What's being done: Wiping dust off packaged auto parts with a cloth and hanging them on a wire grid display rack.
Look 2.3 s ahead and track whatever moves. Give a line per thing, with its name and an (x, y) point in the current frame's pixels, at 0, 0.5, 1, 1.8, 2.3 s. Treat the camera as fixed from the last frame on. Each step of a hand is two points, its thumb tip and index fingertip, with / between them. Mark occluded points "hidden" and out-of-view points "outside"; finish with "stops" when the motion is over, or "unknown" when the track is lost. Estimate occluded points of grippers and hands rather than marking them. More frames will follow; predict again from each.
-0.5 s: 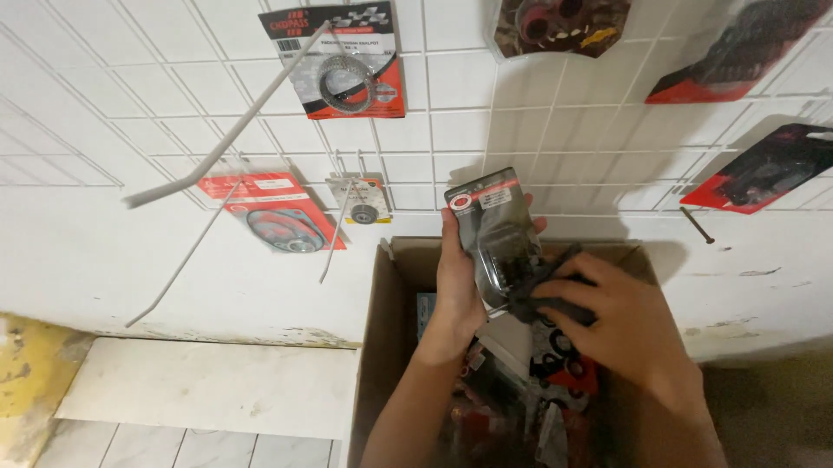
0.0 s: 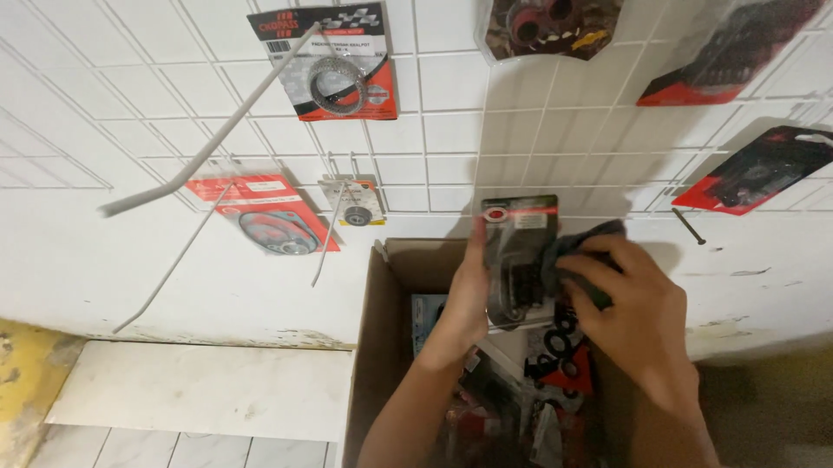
black blister pack with red logo: (519, 261) (522, 262) (533, 265) (529, 264) (529, 278)
dark gray cloth: (582, 260) (543, 262) (537, 273) (541, 255) (585, 236)
left hand: (476, 224)/(500, 216) (468, 210)/(505, 223) (500, 216)/(536, 232) (498, 225)/(535, 237) (511, 231)/(543, 239)
right hand: (571, 285)/(563, 262) (530, 287)/(521, 271) (529, 280)/(525, 266) (535, 264)/(534, 253) (564, 244)/(570, 234)

